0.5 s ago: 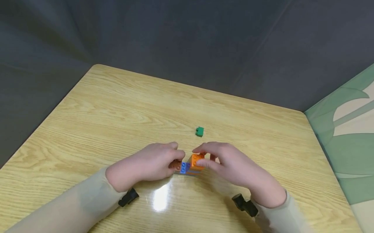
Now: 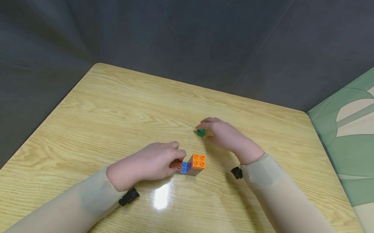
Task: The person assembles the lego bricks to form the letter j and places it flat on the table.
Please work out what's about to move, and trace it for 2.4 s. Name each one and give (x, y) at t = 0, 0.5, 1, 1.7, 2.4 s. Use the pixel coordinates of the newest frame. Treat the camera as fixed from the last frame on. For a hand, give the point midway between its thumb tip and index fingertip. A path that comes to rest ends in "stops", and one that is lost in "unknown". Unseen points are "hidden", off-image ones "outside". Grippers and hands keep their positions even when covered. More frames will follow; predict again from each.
multicolored lego brick assembly: (193, 166) (192, 164) (194, 159) stops
left hand: (179, 167) (182, 166) (186, 157) (190, 153) (190, 157)

